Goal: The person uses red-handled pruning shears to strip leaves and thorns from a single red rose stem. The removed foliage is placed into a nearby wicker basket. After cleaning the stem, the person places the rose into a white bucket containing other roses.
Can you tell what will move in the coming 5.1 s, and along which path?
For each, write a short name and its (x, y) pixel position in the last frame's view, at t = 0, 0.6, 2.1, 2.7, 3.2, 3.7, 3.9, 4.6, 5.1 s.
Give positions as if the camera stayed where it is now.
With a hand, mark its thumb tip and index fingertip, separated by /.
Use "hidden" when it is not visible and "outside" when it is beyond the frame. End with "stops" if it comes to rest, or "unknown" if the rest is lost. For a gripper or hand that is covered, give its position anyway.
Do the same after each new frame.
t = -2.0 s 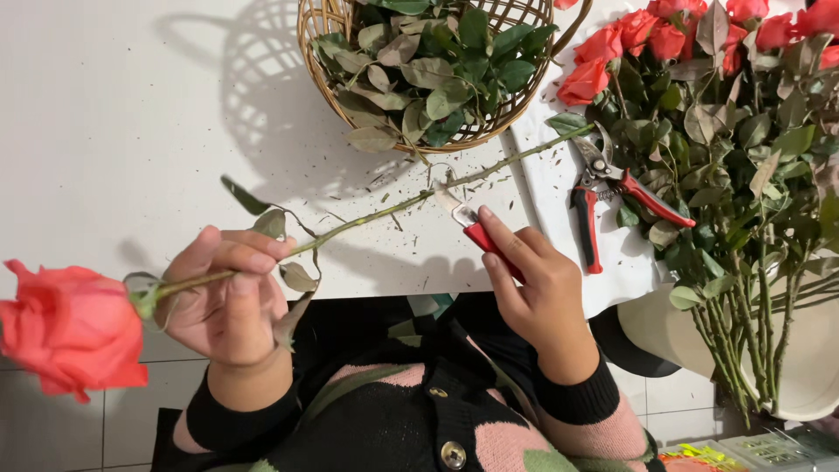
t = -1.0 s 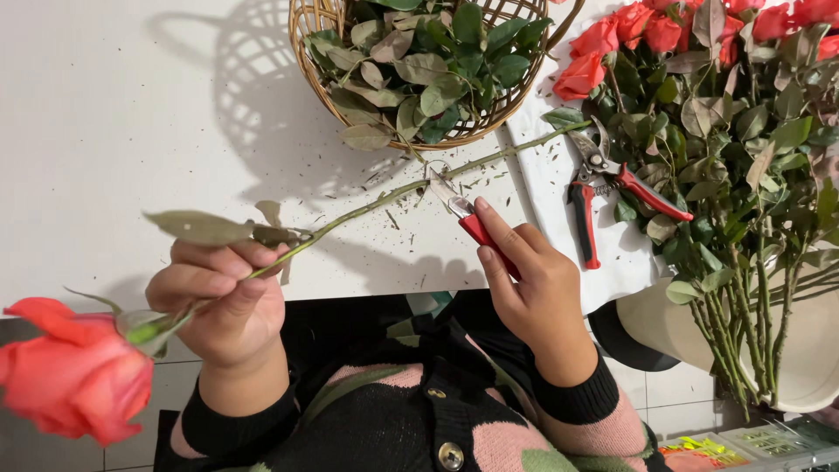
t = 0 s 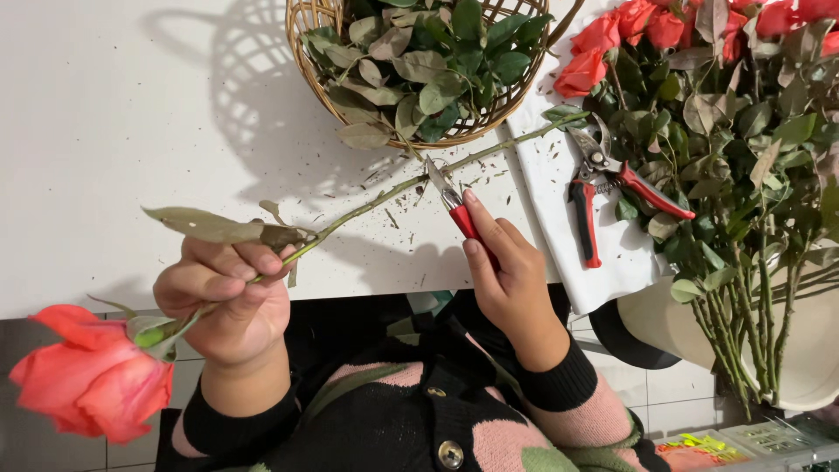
long-stemmed red rose: (302, 250) (303, 249) (288, 244) (290, 248) (305, 264) (308, 270) (303, 268) (295, 258) (295, 275)
small red-handled knife: (459, 214) (473, 223) (458, 218) (461, 218) (475, 211) (462, 225) (463, 225) (460, 220) (492, 215)
left hand: (258, 291)/(235, 286) (258, 274)/(240, 277) (232, 277)/(211, 284) (240, 279)/(217, 286) (269, 306)/(246, 312) (278, 311)/(252, 318) (268, 302)/(240, 310) (258, 287)/(229, 290) (246, 336)/(239, 327)
right hand: (470, 241)/(471, 196) (488, 244)/(485, 205) (471, 247)/(471, 201) (475, 242)/(474, 198) (492, 239)/(489, 195) (481, 252)/(477, 207) (476, 253)/(477, 205) (477, 240)/(471, 202) (492, 242)/(505, 192)

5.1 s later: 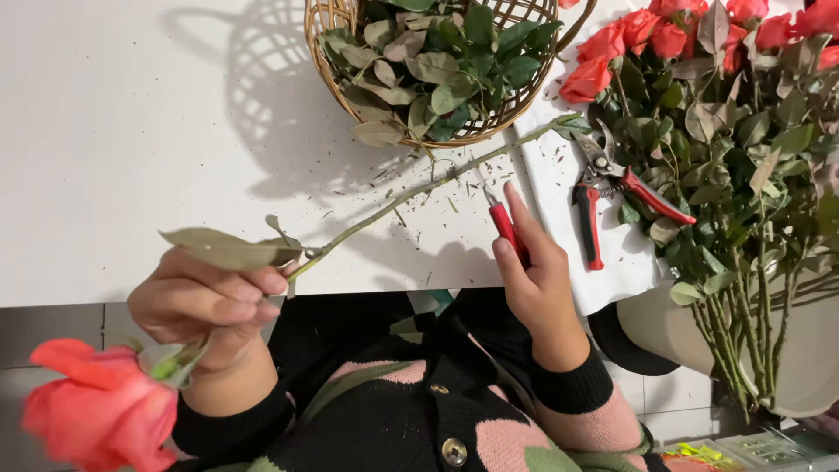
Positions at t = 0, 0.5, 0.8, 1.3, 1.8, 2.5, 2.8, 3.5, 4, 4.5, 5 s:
long-stemmed red rose: (308, 265) (328, 281) (333, 280) (335, 265) (325, 252) (330, 259) (312, 255) (323, 257) (328, 264) (335, 261) (336, 261)
small red-handled knife: (498, 214) (494, 164) (482, 164) (502, 171) (482, 213) (476, 230) (506, 217) (476, 231) (460, 244) (495, 216) (465, 237)
left hand: (260, 322)/(253, 314) (298, 339)/(277, 335) (305, 324)/(282, 338) (275, 325)/(268, 324) (223, 332)/(252, 309) (290, 303)/(269, 309) (254, 308)/(237, 308) (250, 305)/(241, 309) (260, 319)/(255, 317) (274, 315)/(270, 317) (282, 311)/(275, 311)
right hand: (498, 240)/(510, 192) (463, 193)/(466, 183) (461, 191)/(462, 178) (471, 197)/(472, 192) (482, 240)/(489, 189) (486, 245)/(483, 208) (511, 237)/(512, 195) (485, 253)/(483, 209) (469, 266)/(462, 220) (506, 235)/(498, 202) (474, 260)/(463, 222)

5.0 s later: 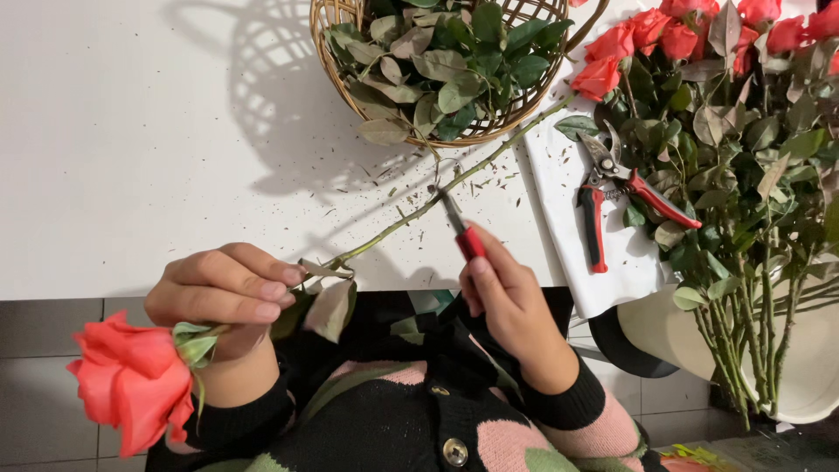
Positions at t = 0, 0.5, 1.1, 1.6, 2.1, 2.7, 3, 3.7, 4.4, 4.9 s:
long-stemmed red rose: (336, 262) (335, 262) (314, 212) (316, 212) (300, 184) (294, 190) (269, 185) (262, 237) (297, 286) (322, 285)
small red-handled knife: (467, 239) (514, 219) (465, 164) (461, 157) (446, 147) (446, 153) (427, 163) (422, 193) (470, 225) (447, 259)
left hand: (280, 313)/(273, 313) (297, 305)/(273, 307) (262, 237)/(223, 220) (256, 239)/(222, 224) (239, 216)/(196, 212) (224, 211)/(199, 214) (203, 204)/(194, 200) (386, 207)/(363, 174) (400, 228)/(390, 217) (396, 230)/(379, 218)
right hand: (475, 262)/(465, 224) (466, 248)/(480, 199) (451, 173)/(466, 161) (445, 169)/(457, 162) (436, 161)/(451, 153) (433, 167)/(451, 159) (419, 168)/(440, 165) (420, 195)/(429, 195) (465, 251)/(468, 200) (449, 280)/(445, 231)

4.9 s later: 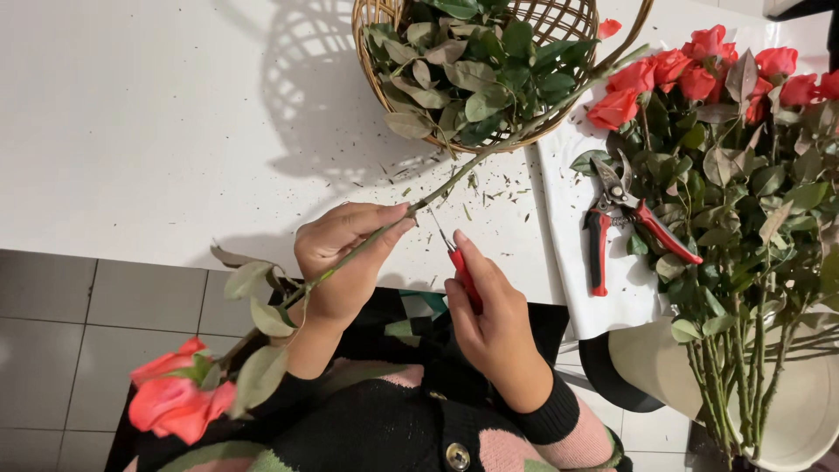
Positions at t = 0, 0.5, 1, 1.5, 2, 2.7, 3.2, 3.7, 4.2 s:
long-stemmed red rose: (334, 267) (312, 246) (322, 252) (322, 260) (313, 242) (309, 244) (307, 235) (301, 231) (289, 231)
small red-handled knife: (456, 258) (482, 249) (492, 242) (510, 237) (501, 246) (489, 252) (493, 244) (507, 247) (528, 233)
left hand: (412, 223)/(398, 208) (410, 209)/(402, 201) (402, 222)/(407, 216) (407, 229)/(413, 228) (392, 224)/(391, 216) (391, 225)/(388, 223) (394, 216)/(392, 219) (387, 216)/(382, 214) (368, 210)/(368, 207)
right hand: (455, 280)/(459, 230) (473, 272)/(488, 218) (500, 267)/(502, 224) (514, 257)/(514, 222) (507, 269)/(510, 229) (492, 273)/(500, 237) (501, 261)/(504, 231) (514, 267)/(518, 235) (535, 253)/(538, 221)

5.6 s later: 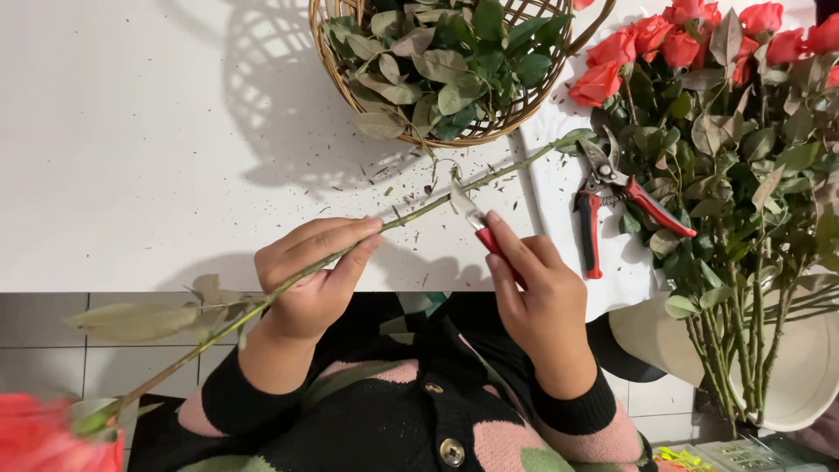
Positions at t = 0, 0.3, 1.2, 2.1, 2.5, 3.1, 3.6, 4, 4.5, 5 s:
long-stemmed red rose: (288, 283) (291, 285) (294, 300) (263, 278) (261, 271) (257, 248) (259, 256) (245, 239) (241, 229) (272, 233)
small red-handled knife: (484, 232) (493, 226) (502, 225) (517, 226) (497, 224) (521, 231) (493, 227) (577, 215) (549, 234) (465, 258)
left hand: (379, 231)/(379, 231) (378, 233)/(377, 233) (383, 244)/(384, 244) (347, 236)/(343, 234) (342, 235)/(337, 230) (331, 223)/(324, 219) (349, 225)/(346, 223) (313, 212)/(313, 212) (325, 221)/(324, 224) (328, 223)/(328, 229)
right hand: (494, 254)/(492, 216) (500, 251)/(498, 213) (510, 247)/(510, 210) (524, 248)/(528, 210) (504, 243)/(508, 208) (523, 251)/(534, 215) (499, 244)/(505, 213) (575, 235)/(590, 204) (529, 231)/(557, 216) (465, 277)/(477, 223)

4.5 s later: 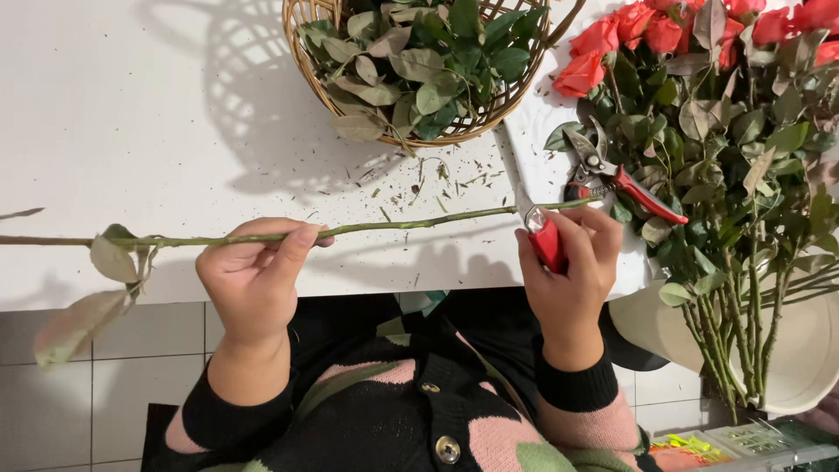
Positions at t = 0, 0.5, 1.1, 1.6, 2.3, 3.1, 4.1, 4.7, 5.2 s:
long-stemmed red rose: (229, 240) (261, 243) (251, 246) (248, 241) (227, 245) (227, 244) (173, 224) (123, 175) (126, 207)
small red-handled knife: (540, 229) (457, 258) (475, 241) (486, 240) (470, 232) (461, 217) (516, 192) (509, 210) (535, 203)
left hand: (314, 228)/(313, 231) (317, 230)/(317, 236) (321, 225)/(320, 231) (322, 222)/(319, 228) (281, 218)/(287, 230) (294, 215)/(295, 232) (225, 203)/(240, 212) (412, 210)/(403, 194) (409, 209)/(401, 199)
right hand: (520, 227)/(546, 212) (457, 277)/(467, 222) (474, 260)/(486, 212) (483, 259)/(496, 212) (466, 249)/(482, 204) (455, 217)/(461, 203) (499, 208)/(516, 196) (476, 223)/(483, 214) (491, 210)/(505, 203)

